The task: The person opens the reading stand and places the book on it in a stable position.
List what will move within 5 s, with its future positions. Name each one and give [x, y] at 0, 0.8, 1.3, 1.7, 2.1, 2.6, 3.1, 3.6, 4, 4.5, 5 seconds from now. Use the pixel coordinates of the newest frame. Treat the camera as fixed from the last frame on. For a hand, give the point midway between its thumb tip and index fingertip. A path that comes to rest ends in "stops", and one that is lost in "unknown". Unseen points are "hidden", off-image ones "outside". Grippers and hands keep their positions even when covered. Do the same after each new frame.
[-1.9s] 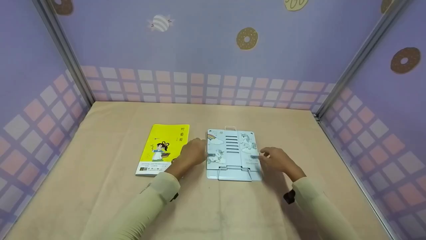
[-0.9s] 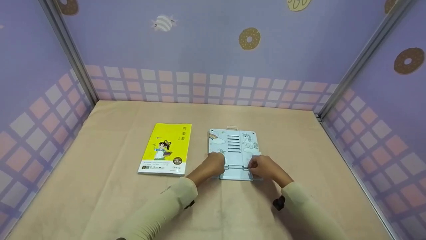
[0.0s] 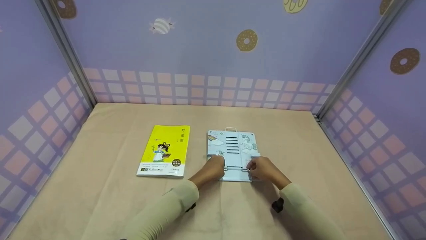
left hand: [219, 168] [218, 169] [219, 169] [208, 142] [205, 142] [205, 144] [204, 143] [206, 141] [208, 143] [206, 139] [212, 124]
right hand: [247, 169] [248, 170] [249, 167] [257, 142] [256, 145] [255, 149] [256, 148] [258, 145] [261, 146] [261, 151] [245, 167]

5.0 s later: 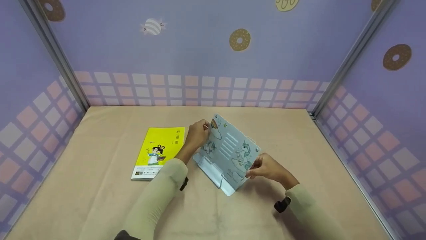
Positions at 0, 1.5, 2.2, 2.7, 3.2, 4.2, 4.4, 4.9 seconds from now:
left hand: [207, 125] [215, 122] [215, 123] [215, 122] [214, 122] [222, 125] stops
right hand: [241, 167] [262, 161] [256, 160] [246, 160] [235, 165] [236, 159] [234, 161] [232, 168]

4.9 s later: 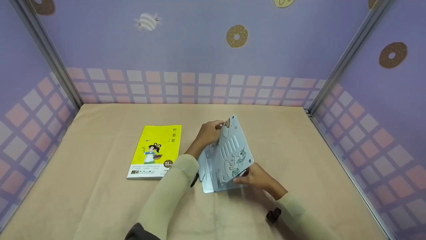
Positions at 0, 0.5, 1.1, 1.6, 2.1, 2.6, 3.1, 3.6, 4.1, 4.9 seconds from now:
light blue unicorn reading stand: [228, 155] [228, 155] [228, 153] [226, 150] [229, 146] stops
left hand: [220, 123] [220, 124] [216, 123] [205, 122] [202, 128] [202, 132] [202, 134] [177, 132] [143, 141] [134, 155]
right hand: [230, 166] [229, 164] [231, 166] [244, 162] [254, 149] [254, 141] [255, 138] [237, 131] [205, 138] [177, 163]

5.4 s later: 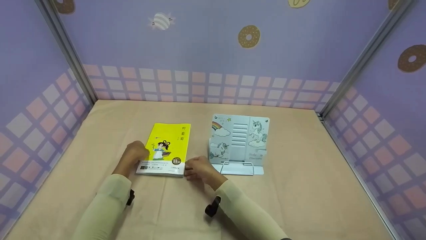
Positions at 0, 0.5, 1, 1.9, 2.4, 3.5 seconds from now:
yellow book: [166, 149] [167, 150] [168, 146] [181, 128] [205, 118] [244, 118]
left hand: [143, 151] [142, 152] [145, 151] [159, 132] [179, 124] [218, 121]
right hand: [183, 162] [185, 161] [186, 158] [202, 139] [225, 128] [261, 127]

